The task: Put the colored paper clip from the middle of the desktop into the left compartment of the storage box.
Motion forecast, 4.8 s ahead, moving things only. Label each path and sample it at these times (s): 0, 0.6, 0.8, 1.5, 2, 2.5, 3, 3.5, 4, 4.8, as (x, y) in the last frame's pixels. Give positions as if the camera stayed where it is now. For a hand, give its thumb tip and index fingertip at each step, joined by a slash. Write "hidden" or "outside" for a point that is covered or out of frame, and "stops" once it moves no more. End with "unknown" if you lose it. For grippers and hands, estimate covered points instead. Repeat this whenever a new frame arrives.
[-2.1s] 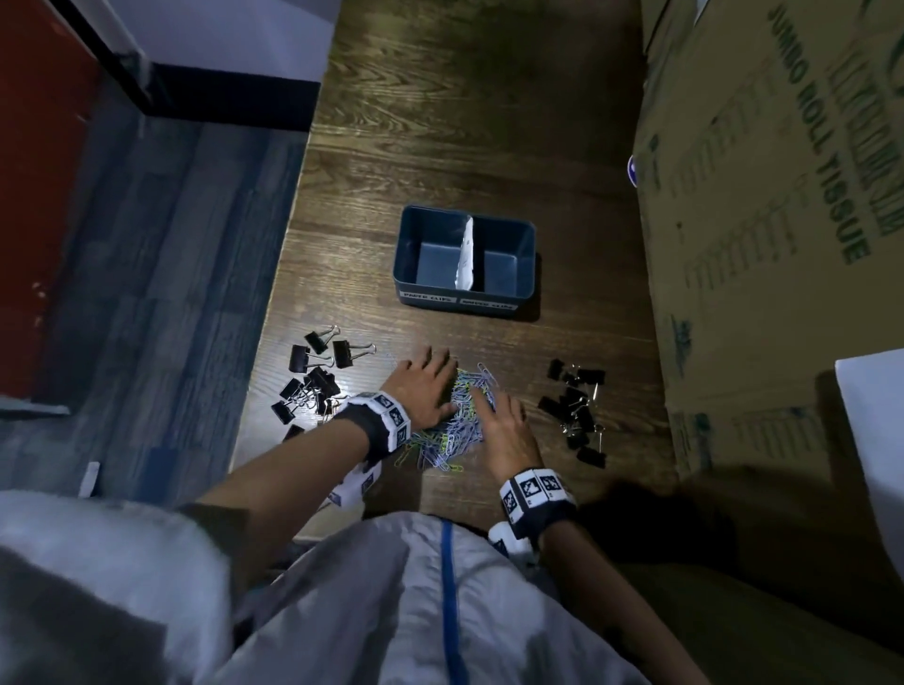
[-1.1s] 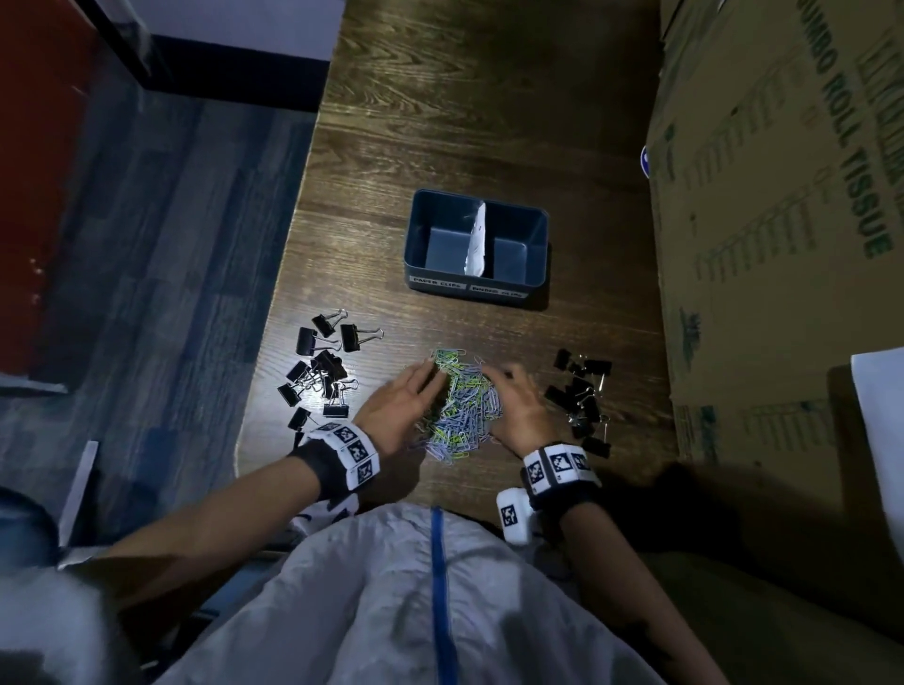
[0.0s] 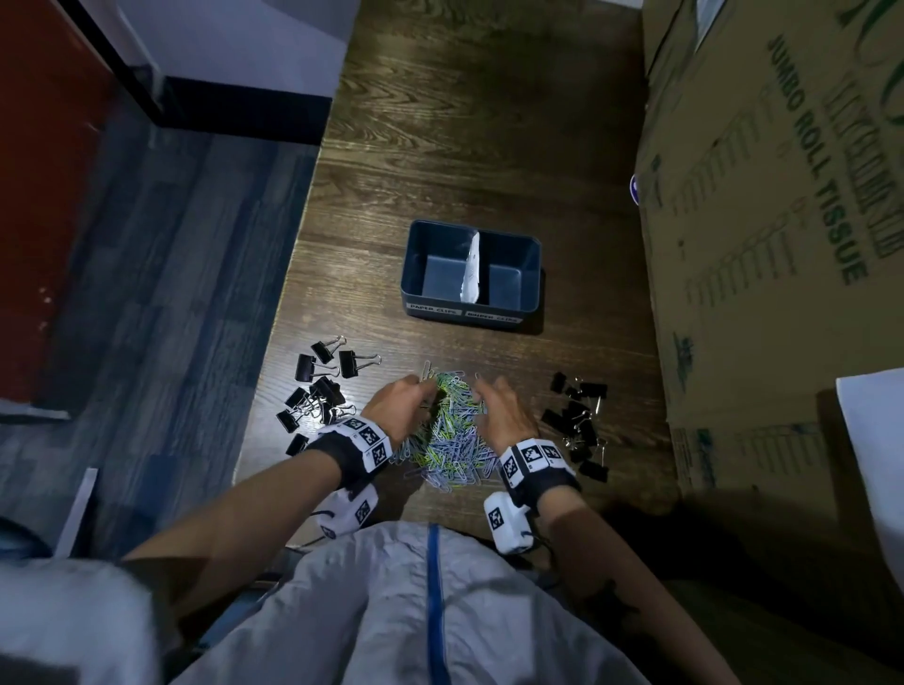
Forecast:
left hand: (427, 416)/(431, 402) (429, 356)/(442, 353) (445, 274)/(453, 275) (430, 382)/(419, 356) (422, 423)/(443, 387) (423, 398)/(427, 399) (428, 289)/(441, 285) (408, 312)/(414, 312) (412, 453)/(433, 388) (421, 398)/(425, 396)
right hand: (485, 419)/(469, 395) (486, 409)/(482, 406) (484, 385)/(480, 389) (446, 262)/(453, 255) (470, 448)/(451, 387) (485, 407)/(468, 398) (488, 380)/(481, 382) (481, 233)/(467, 238) (474, 401)/(460, 366) (493, 411)/(480, 416)

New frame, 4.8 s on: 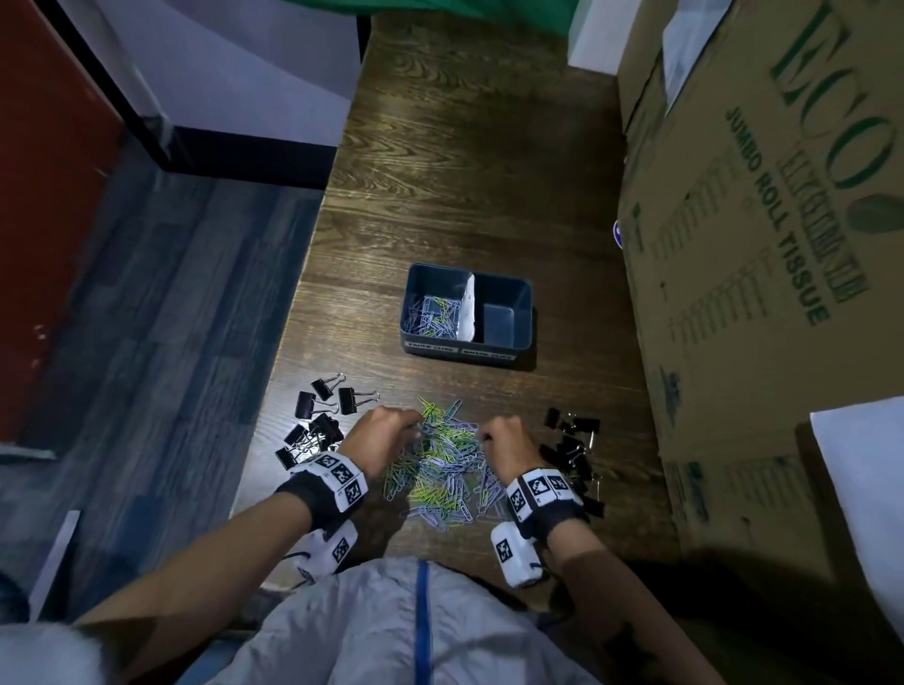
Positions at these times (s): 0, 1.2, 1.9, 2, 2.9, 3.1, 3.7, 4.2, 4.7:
left hand: (419, 434)/(423, 432) (438, 412)/(438, 362) (412, 477)/(444, 436) (403, 468)/(441, 434) (443, 324)/(453, 322) (447, 287)/(458, 279) (416, 439)/(408, 414) (392, 503)/(412, 442) (427, 519)/(401, 468)
right hand: (489, 446)/(477, 451) (444, 285)/(443, 268) (491, 486)/(477, 430) (493, 477)/(474, 429) (495, 419)/(483, 424) (489, 384)/(481, 387) (472, 346)/(467, 346) (498, 508)/(468, 436) (481, 501)/(504, 473)

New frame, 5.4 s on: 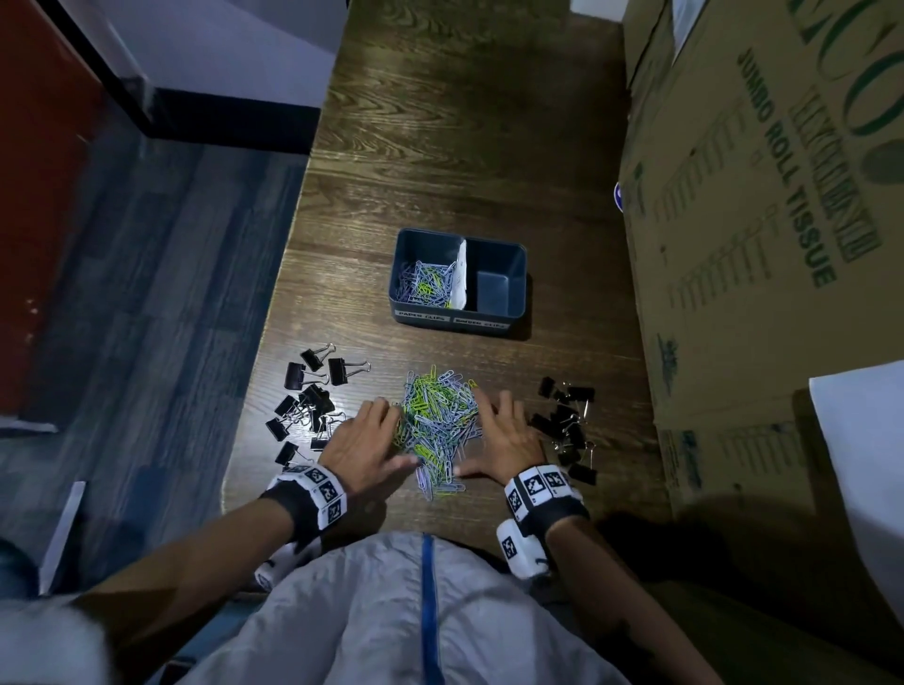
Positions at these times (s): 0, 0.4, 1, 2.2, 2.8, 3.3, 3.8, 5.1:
left hand: (423, 458)/(400, 416) (417, 458)/(429, 391) (407, 406)/(423, 399) (380, 453)/(398, 387) (413, 432)/(429, 391) (411, 400)/(417, 398) (443, 253)/(445, 247) (405, 414)/(420, 397)
right hand: (457, 475)/(475, 394) (453, 460)/(459, 387) (484, 410)/(471, 412) (462, 363)/(448, 345) (463, 427)/(445, 385) (486, 412)/(471, 417) (471, 348)/(465, 347) (465, 430)/(443, 387)

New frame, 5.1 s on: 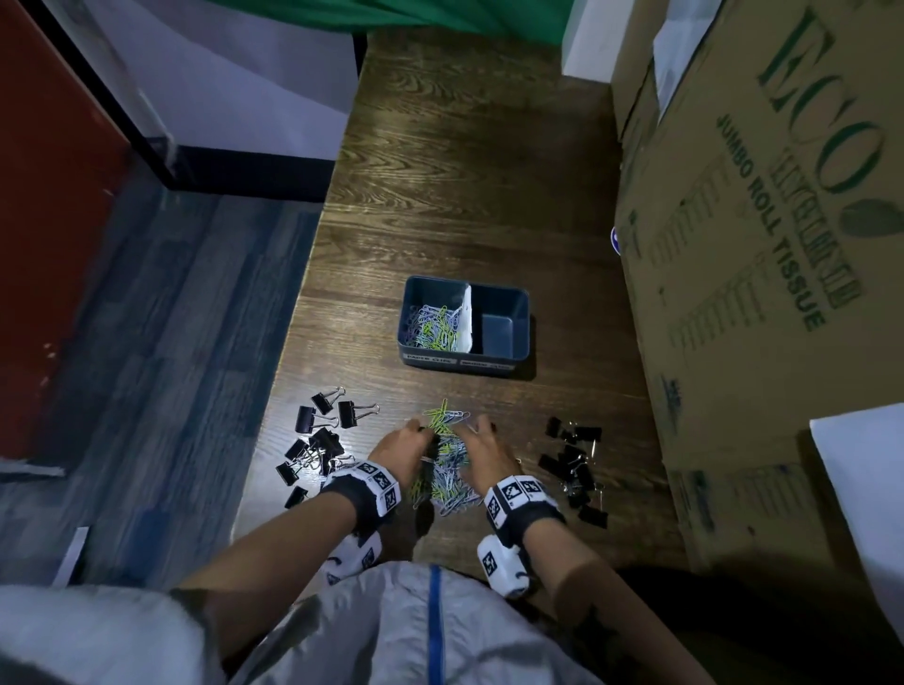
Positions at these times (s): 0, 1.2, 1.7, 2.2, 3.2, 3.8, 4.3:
pile of colored paper clips: (446, 460) (447, 463) (461, 472) (445, 469) (441, 471) (446, 469) (460, 466)
left hand: (413, 456)/(428, 439) (410, 356)/(429, 353) (460, 457)/(461, 398) (425, 468)/(442, 433) (445, 318)/(440, 298) (433, 431)/(422, 389) (438, 495)/(448, 431)
right hand: (473, 472)/(451, 429) (461, 314)/(452, 307) (499, 388)/(494, 386) (474, 491)/(458, 439) (476, 424)/(474, 424) (446, 320)/(453, 309) (479, 517)/(489, 442)

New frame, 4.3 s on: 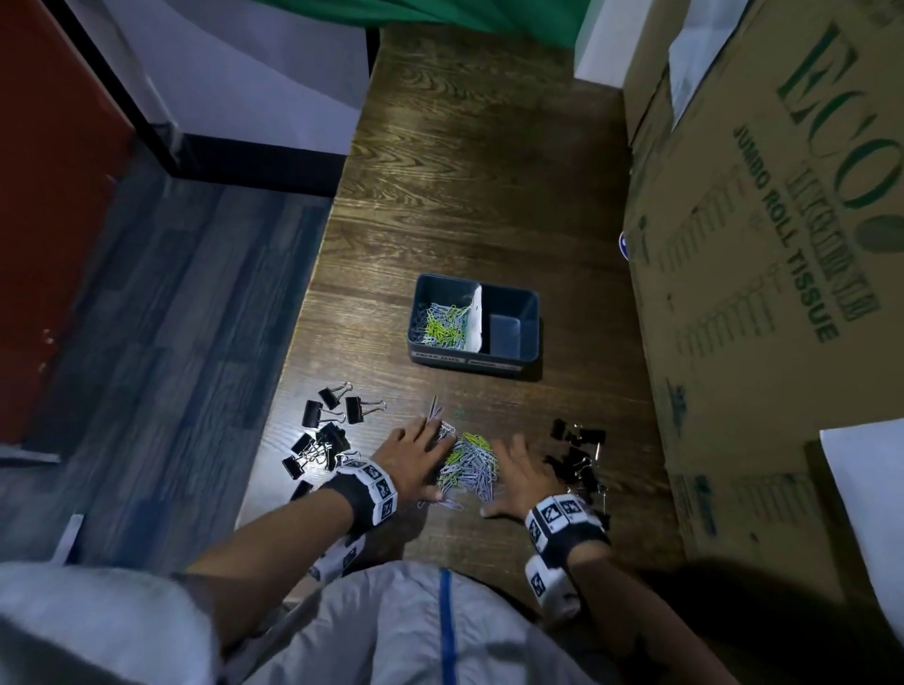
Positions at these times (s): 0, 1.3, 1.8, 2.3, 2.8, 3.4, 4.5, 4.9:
pile of colored paper clips: (466, 465) (444, 460) (444, 460) (449, 456) (447, 458) (448, 455) stops
small bunch of colored paper clips: hidden (473, 429) (458, 294) hidden hidden hidden hidden hidden
left hand: (443, 493)/(454, 430) (446, 317)/(447, 299) (404, 437)/(417, 428) (394, 491)/(396, 451) (415, 482)/(418, 453) (436, 496)/(433, 408) (447, 332)/(448, 328) (421, 358)/(431, 350)
right hand: (484, 516)/(494, 442) (477, 433)/(472, 420) (466, 299)/(465, 290) (505, 465)/(500, 426) (479, 472)/(466, 448) (461, 495)/(457, 413) (488, 446)/(481, 440) (478, 330)/(472, 315)

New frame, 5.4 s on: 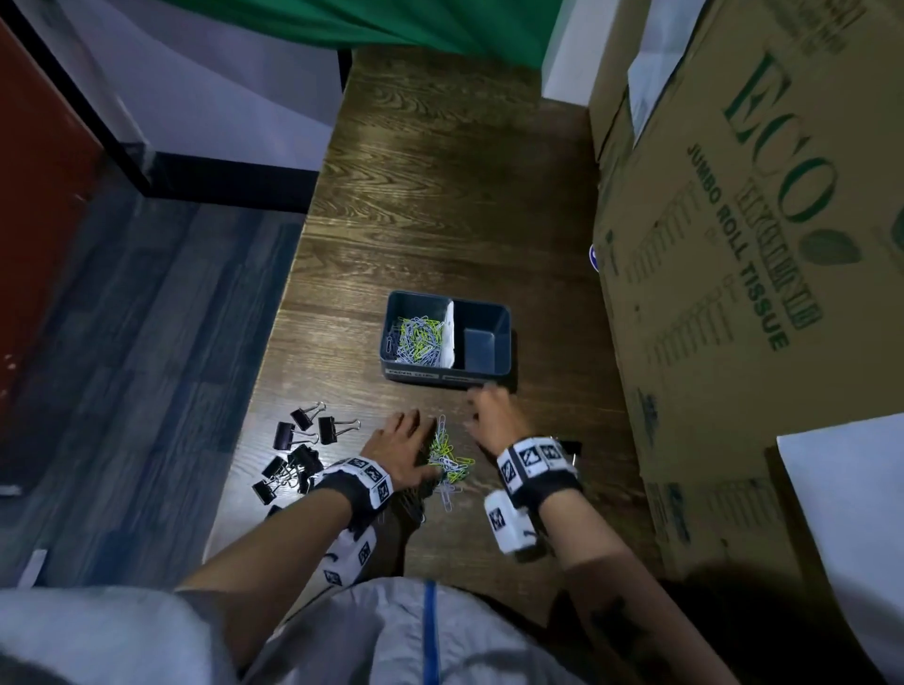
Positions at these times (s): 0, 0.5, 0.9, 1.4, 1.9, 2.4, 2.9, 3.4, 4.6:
pile of colored paper clips: (442, 466) (430, 482) (425, 486) (424, 485) (420, 480) (420, 480) (425, 474) (424, 476) (420, 486)
left hand: (441, 467)/(430, 414) (412, 516)/(409, 445) (394, 501)/(418, 452) (398, 478)/(403, 473) (416, 386)/(419, 384) (405, 367)/(401, 374) (376, 479)/(378, 447) (407, 500)/(398, 452) (412, 393)/(413, 395)
right hand: (474, 420)/(468, 413) (457, 509)/(455, 459) (457, 496)/(436, 450) (463, 475)/(443, 466) (463, 462)/(457, 455) (429, 331)/(428, 324) (465, 475)/(472, 441) (442, 501)/(446, 441) (467, 482)/(457, 486)

